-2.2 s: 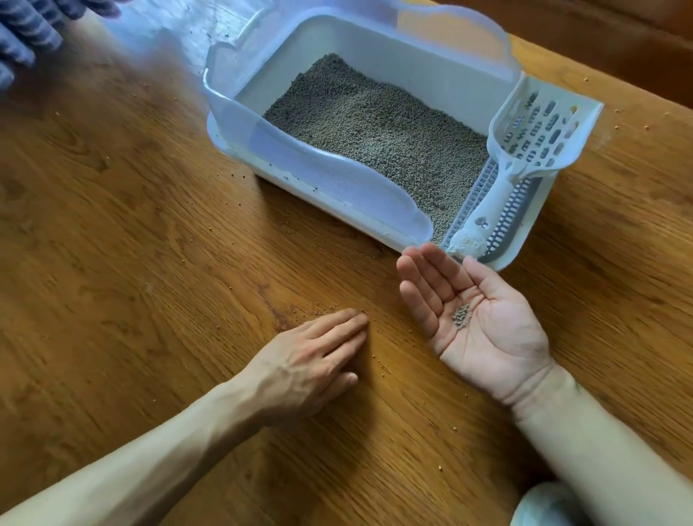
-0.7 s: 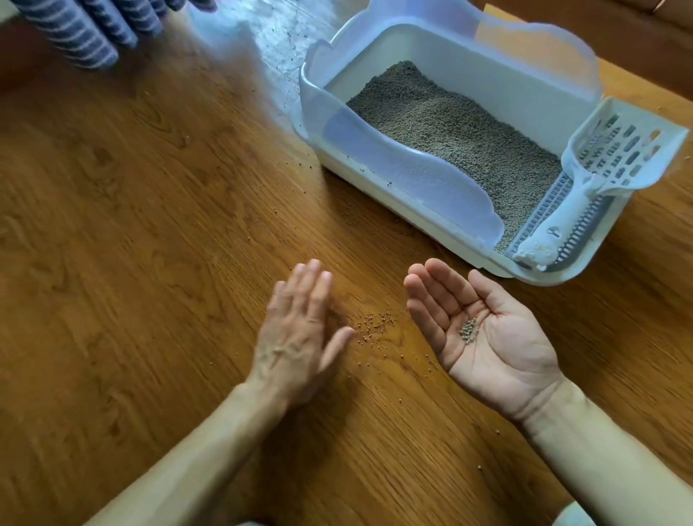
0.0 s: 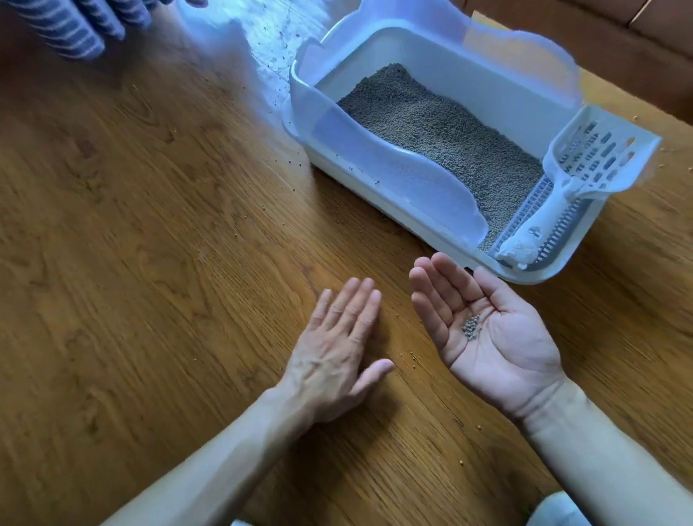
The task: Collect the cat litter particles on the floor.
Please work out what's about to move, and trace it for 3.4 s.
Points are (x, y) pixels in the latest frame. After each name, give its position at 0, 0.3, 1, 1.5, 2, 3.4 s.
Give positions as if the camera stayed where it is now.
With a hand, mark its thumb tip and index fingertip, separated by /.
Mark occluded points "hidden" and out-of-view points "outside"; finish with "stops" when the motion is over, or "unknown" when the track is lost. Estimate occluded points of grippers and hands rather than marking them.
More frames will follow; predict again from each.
small heap of gray cat litter granules: (471, 326) (478, 324) (489, 329) (470, 340) (468, 336) (457, 335)
loose cat litter granules: (362, 324) (362, 324) (373, 324) (379, 327) (389, 332) (389, 332)
left hand: (389, 357)/(371, 291) (331, 329)/(326, 294) (370, 314)/(361, 322) (411, 271)/(418, 271) (394, 254)/(399, 252) (440, 306)/(454, 295)
right hand: (467, 274)/(419, 269) (479, 269)/(436, 263) (486, 276)/(438, 269) (471, 283)/(433, 281) (464, 279)/(420, 277) (441, 267)/(410, 271)

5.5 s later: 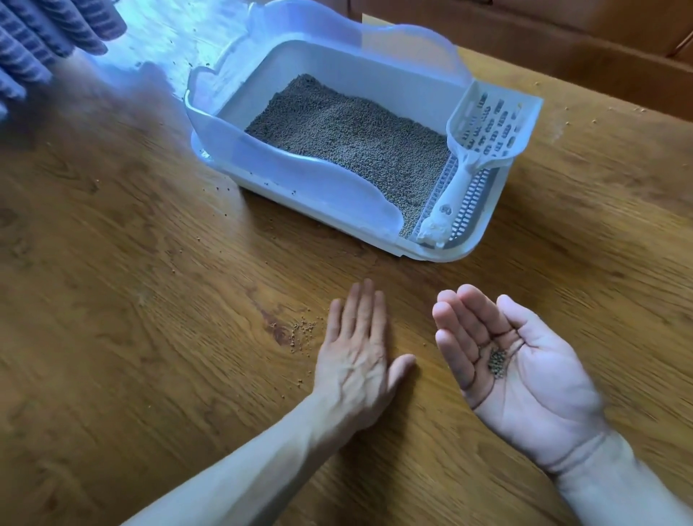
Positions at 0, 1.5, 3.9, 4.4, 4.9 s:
small heap of gray cat litter granules: (497, 362) (461, 356) (446, 381) (447, 382) (450, 385)
loose cat litter granules: (299, 332) (299, 332) (317, 356) hidden hidden
left hand: (404, 346)/(368, 296) (293, 350)/(279, 292) (307, 362)/(314, 366) (308, 330)/(312, 333) (319, 337)/(325, 334)
right hand: (491, 298)/(427, 284) (443, 300)/(382, 294) (434, 320)/(378, 317) (444, 319)/(402, 323) (447, 323)/(400, 325)

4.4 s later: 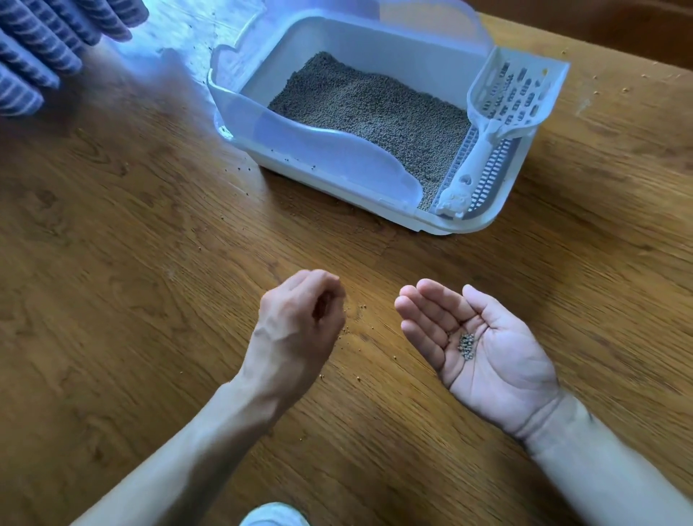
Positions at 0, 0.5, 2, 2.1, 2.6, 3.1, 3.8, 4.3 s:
left hand: (331, 297)/(335, 299) (341, 303)/(347, 299) (393, 302)/(402, 301) (341, 303)/(347, 295) (339, 320)/(337, 328) (389, 291)/(402, 295) (316, 346)/(328, 330) (319, 322)/(324, 326)
right hand: (464, 287)/(422, 289) (468, 290)/(420, 290) (462, 295)/(414, 296) (467, 292)/(417, 291) (463, 294)/(420, 296) (452, 297)/(411, 303) (468, 287)/(427, 291) (468, 293)/(425, 300)

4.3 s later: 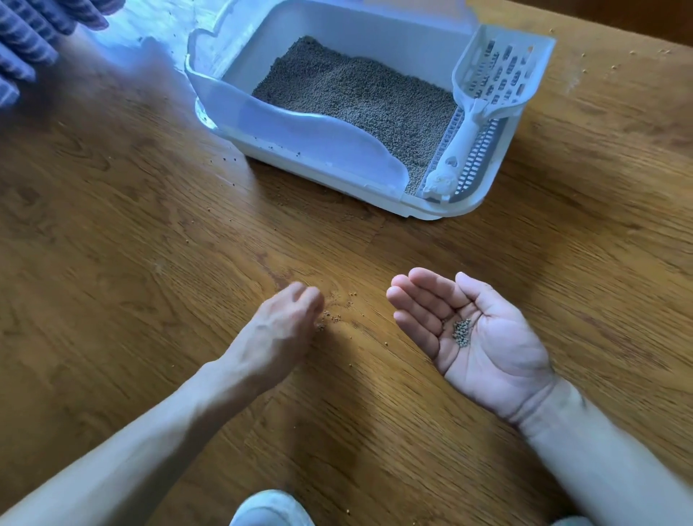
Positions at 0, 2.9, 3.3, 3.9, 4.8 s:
small heap of gray cat litter granules: (461, 333) (461, 331) (457, 338) (488, 340) (478, 340)
right hand: (456, 276)/(412, 284) (451, 269)/(407, 270) (447, 273)/(415, 288) (480, 271)/(433, 279) (486, 293)/(429, 287)

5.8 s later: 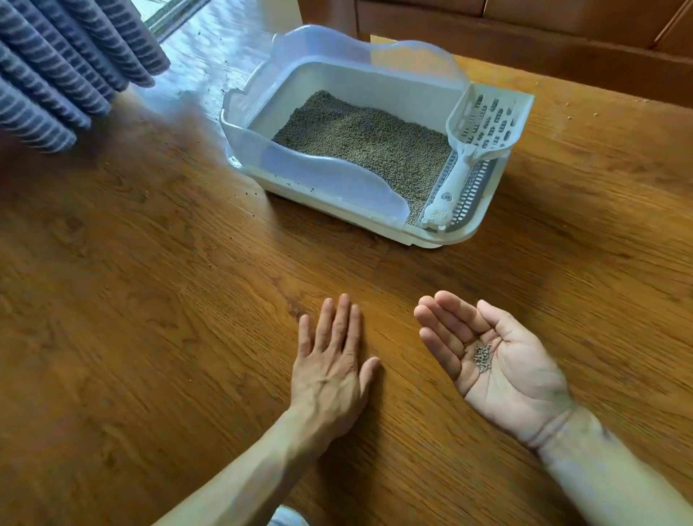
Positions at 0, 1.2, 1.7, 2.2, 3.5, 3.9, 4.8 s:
small heap of gray cat litter granules: (482, 358) (471, 362) (452, 361) (450, 355) hidden (445, 354) (437, 363)
left hand: (373, 354)/(348, 309) (314, 336)/(311, 345) (401, 318)/(412, 314) (351, 307)/(353, 300) (429, 344)/(434, 343) (325, 345)/(330, 329) (423, 333)/(428, 333)
right hand: (474, 305)/(434, 302) (462, 305)/(422, 305) (442, 302)/(406, 310) (443, 298)/(401, 304) (423, 304)/(384, 310) (438, 302)/(395, 304) (418, 301)/(380, 306)

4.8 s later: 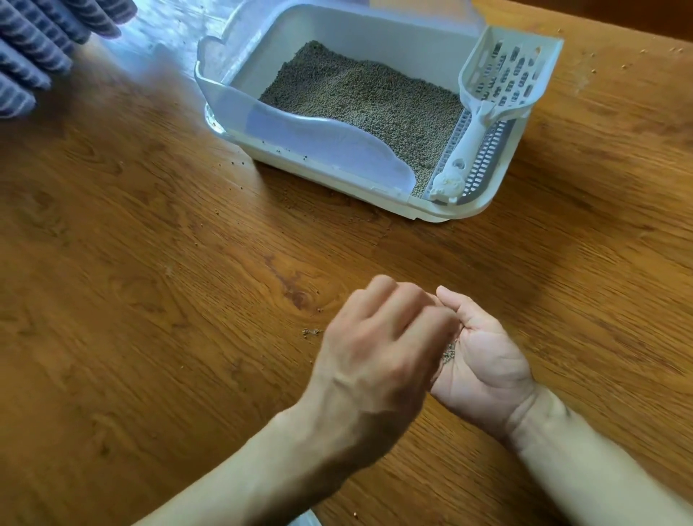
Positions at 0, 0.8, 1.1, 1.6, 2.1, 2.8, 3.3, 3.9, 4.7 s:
small heap of gray cat litter granules: (448, 351) (458, 346) (454, 347) (459, 346) (459, 343) (449, 349) (464, 336) (459, 338) (485, 341)
loose cat litter granules: (312, 332) (325, 332) stops
left hand: (435, 321)/(440, 321) (315, 335)/(312, 332) (314, 310)/(312, 318) (422, 328)/(429, 321) (307, 340)/(302, 331) (419, 313)/(417, 315) (324, 347)/(320, 339) (341, 357)/(341, 361) (345, 328)/(345, 320)
right hand: (427, 283)/(385, 289) (447, 287)/(401, 290) (443, 288)/(398, 294) (450, 288)/(405, 291) (449, 284)/(405, 287) (431, 284)/(394, 293) (460, 279)/(417, 276) (454, 281)/(409, 281) (478, 285)/(429, 280)

